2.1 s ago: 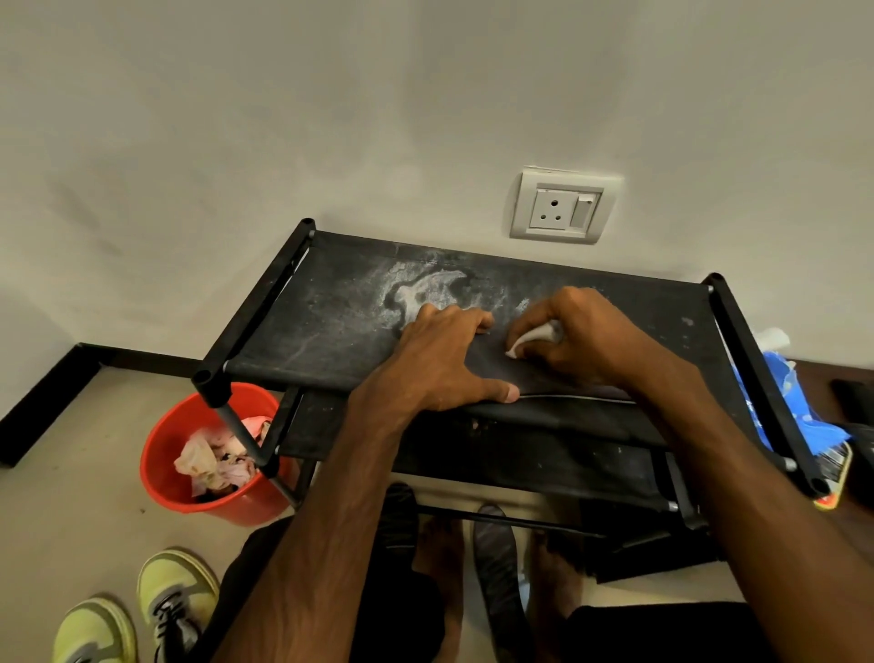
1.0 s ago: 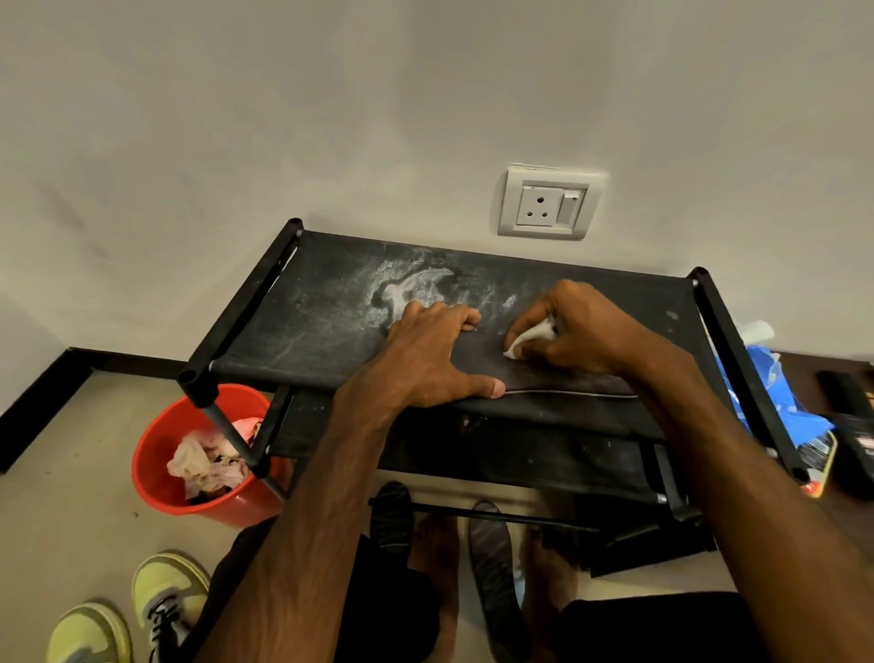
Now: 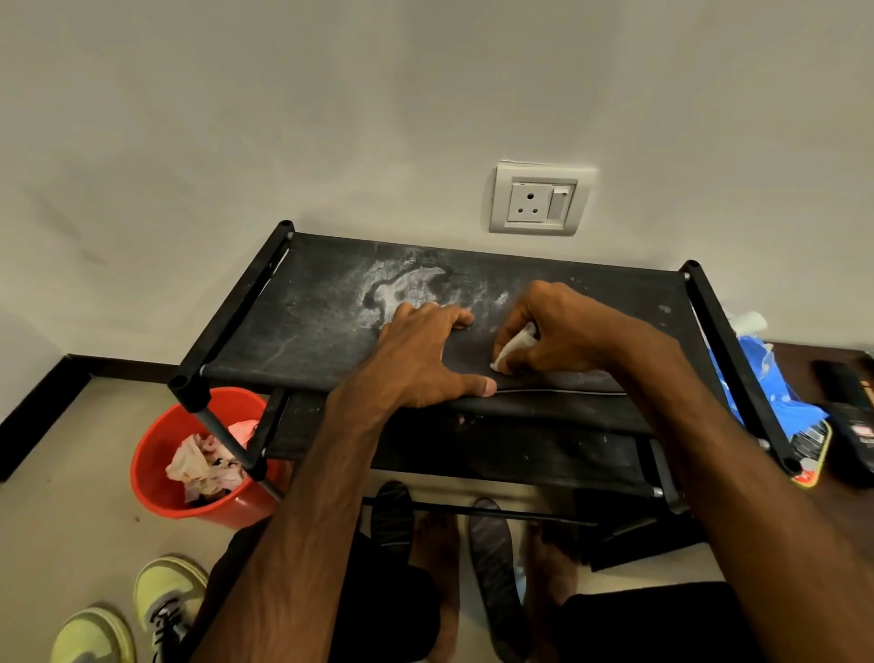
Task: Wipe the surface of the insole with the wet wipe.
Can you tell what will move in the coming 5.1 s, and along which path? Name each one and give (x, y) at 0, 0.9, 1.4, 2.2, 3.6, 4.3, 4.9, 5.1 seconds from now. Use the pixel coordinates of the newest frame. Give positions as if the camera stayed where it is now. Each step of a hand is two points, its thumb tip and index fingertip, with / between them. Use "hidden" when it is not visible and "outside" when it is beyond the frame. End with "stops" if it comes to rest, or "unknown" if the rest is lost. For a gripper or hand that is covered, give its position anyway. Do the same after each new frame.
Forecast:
crumpled white wet wipe: (516, 344) (510, 344) (496, 327) (522, 331) (561, 311) (514, 327) (525, 332) (542, 327)
left hand: (494, 383)/(472, 311) (498, 386)/(476, 315) (497, 387)/(460, 289) (500, 386)/(460, 291) (510, 380)/(491, 311) stops
right hand: (502, 367)/(492, 359) (498, 364)/(486, 358) (482, 340)/(473, 330) (504, 343)/(498, 342) (545, 316)/(538, 312) (507, 340)/(487, 334) (514, 346)/(497, 341) (533, 337)/(516, 336)

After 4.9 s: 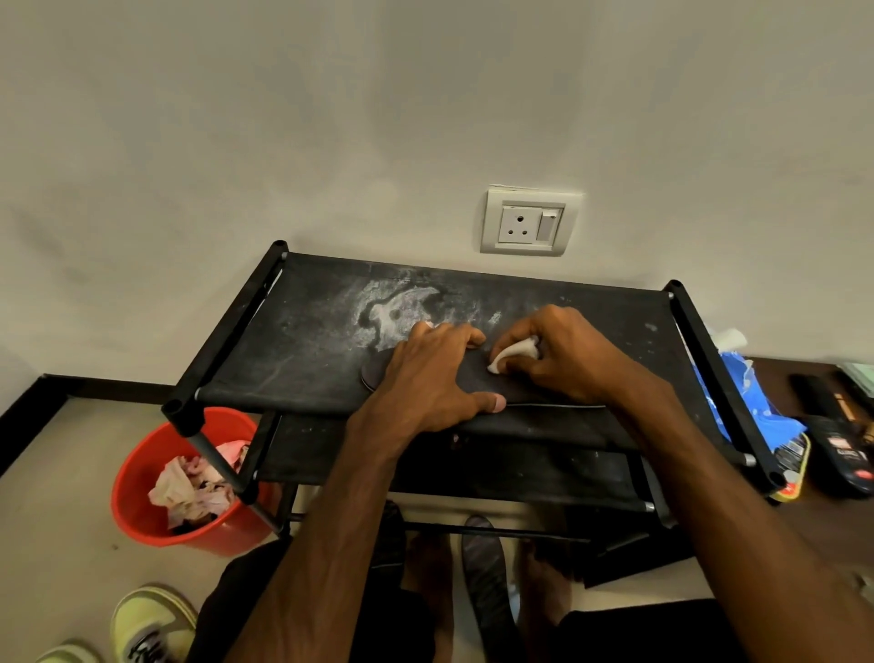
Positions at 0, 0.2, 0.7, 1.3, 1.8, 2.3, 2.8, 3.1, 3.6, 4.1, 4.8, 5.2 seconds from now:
crumpled white wet wipe: (518, 351) (534, 346) (534, 348) (520, 362) (518, 347) (527, 372) (515, 341) (519, 367) (516, 340) (543, 329) (524, 342) (533, 370)
right hand: (507, 365)/(490, 360) (525, 357)/(508, 355) (524, 362)/(507, 358) (509, 380)/(494, 375) (507, 363)/(493, 353) (515, 395)/(501, 389) (505, 352)/(494, 342) (508, 389)/(495, 384) (507, 352)/(496, 341) (527, 336)/(521, 330) (507, 354)/(506, 348) (519, 394)/(512, 387)

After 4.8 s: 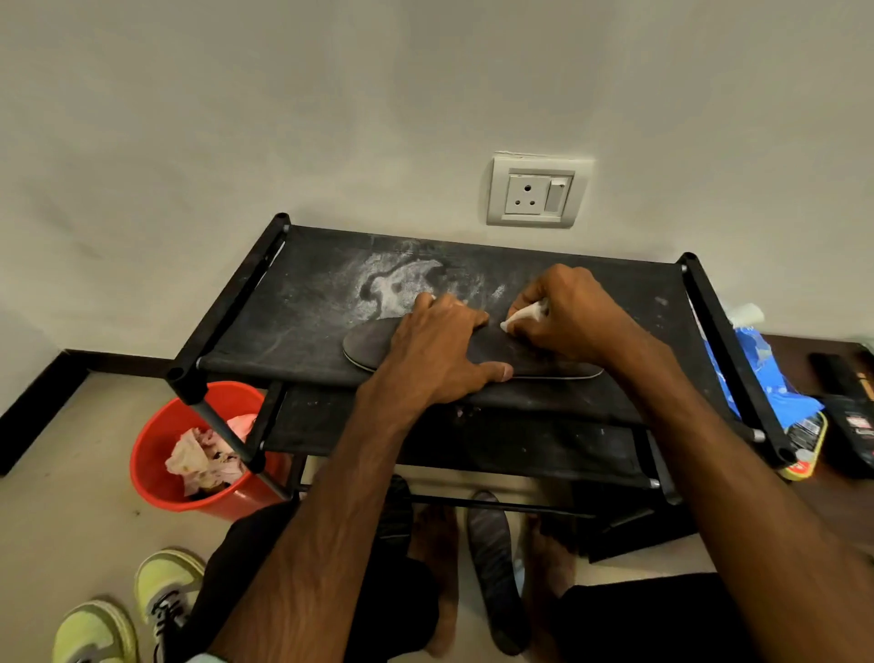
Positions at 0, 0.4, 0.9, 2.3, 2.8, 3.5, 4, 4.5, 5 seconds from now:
crumpled white wet wipe: (527, 314) (535, 343) (524, 315) (547, 351) (522, 349) (508, 346) (580, 293) (561, 336) (556, 349)
left hand: (511, 366)/(487, 311) (512, 369)/(485, 317) (509, 367)/(487, 313) (491, 374)/(484, 314) (492, 375)/(486, 319) (487, 375)/(484, 324) (507, 367)/(494, 305) (525, 369)/(508, 309) (523, 372)/(512, 315)
right hand: (509, 326)/(508, 321) (520, 366)/(513, 359) (512, 327)/(507, 316) (531, 374)/(521, 367) (501, 369)/(492, 363) (492, 365)/(482, 357) (560, 299)/(557, 293) (542, 351)/(540, 344) (540, 358)/(540, 360)

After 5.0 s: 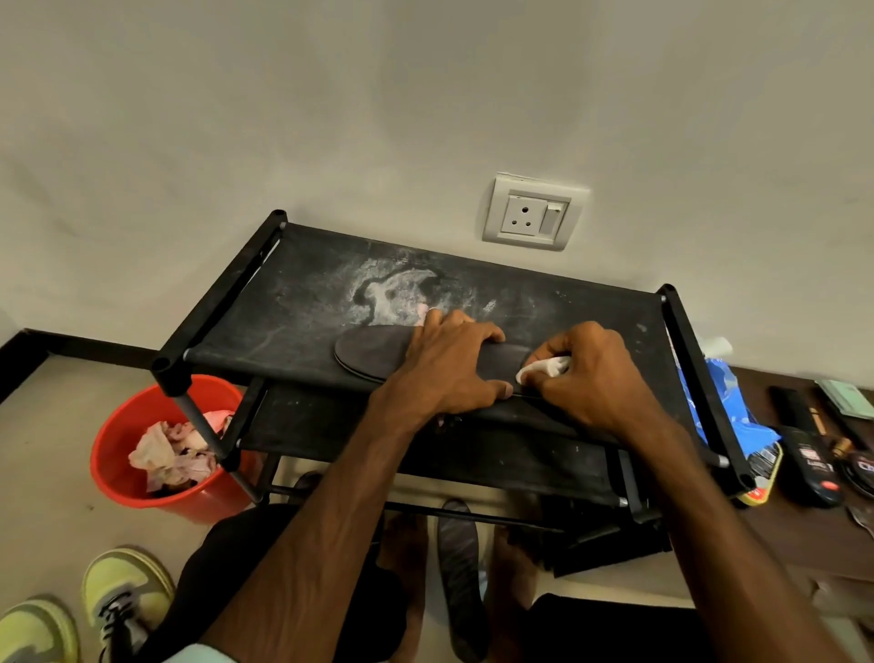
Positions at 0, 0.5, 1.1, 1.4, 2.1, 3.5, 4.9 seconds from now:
crumpled white wet wipe: (545, 368) (542, 366) (530, 337) (534, 374) (521, 353) (509, 346) (579, 335)
left hand: (511, 388)/(504, 331) (514, 391)/(505, 336) (515, 389)/(506, 335) (518, 393)/(507, 335) (516, 390)/(492, 313) (501, 390)/(492, 316) (536, 376)/(514, 323)
right hand: (528, 376)/(529, 377) (528, 373)/(525, 369) (520, 345)/(513, 338) (520, 385)/(508, 379) (505, 363)/(497, 359) (494, 356)/(487, 345) (561, 334)/(562, 330)

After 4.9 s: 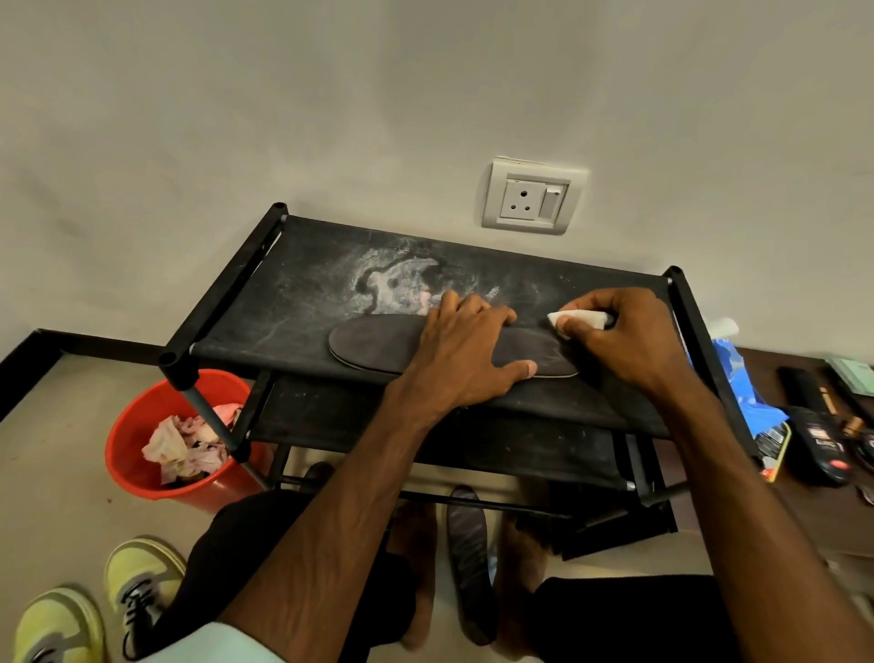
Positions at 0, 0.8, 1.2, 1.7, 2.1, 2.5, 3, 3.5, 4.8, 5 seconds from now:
crumpled white wet wipe: (579, 319) (534, 328) (589, 331) (536, 329) (578, 329) (541, 325) (580, 336) (571, 340) (544, 341) (540, 344)
right hand: (561, 318)/(562, 314) (518, 335)/(512, 328) (576, 337)/(569, 333) (522, 334)/(512, 325) (565, 335)/(559, 326) (531, 331)/(520, 324) (564, 343)/(559, 336) (555, 348)/(547, 340) (527, 352)/(521, 350) (521, 354)/(519, 349)

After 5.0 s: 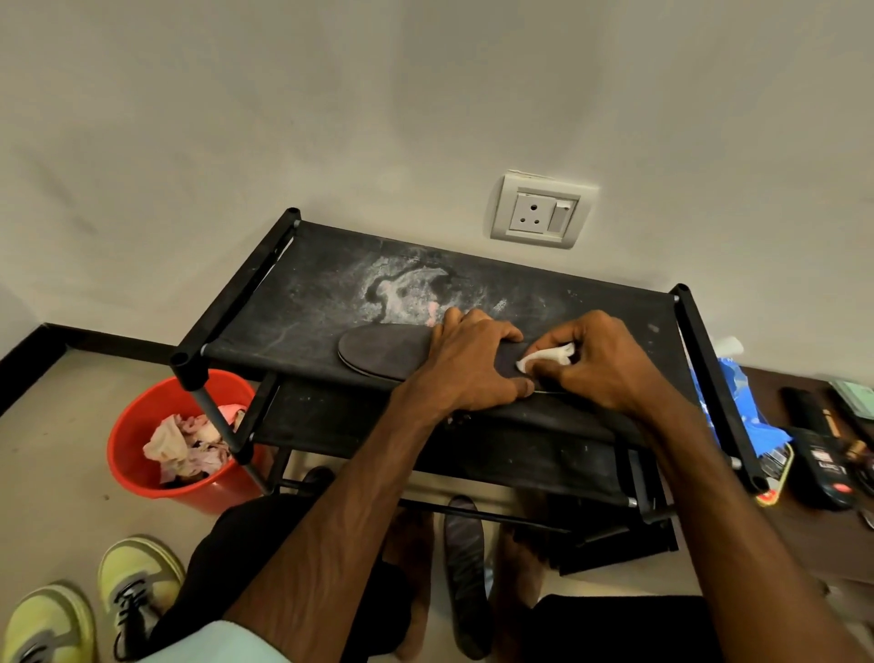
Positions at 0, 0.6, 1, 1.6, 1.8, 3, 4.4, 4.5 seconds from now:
crumpled white wet wipe: (548, 357) (554, 360) (587, 360) (577, 364) (594, 365) (597, 328) (578, 338) (576, 334)
right hand: (528, 366)/(526, 361) (540, 373)/(533, 369) (564, 369)/(562, 363) (556, 374)/(553, 369) (577, 374)/(570, 371) (576, 325)/(576, 325) (572, 347)/(562, 338) (569, 341)/(561, 332)

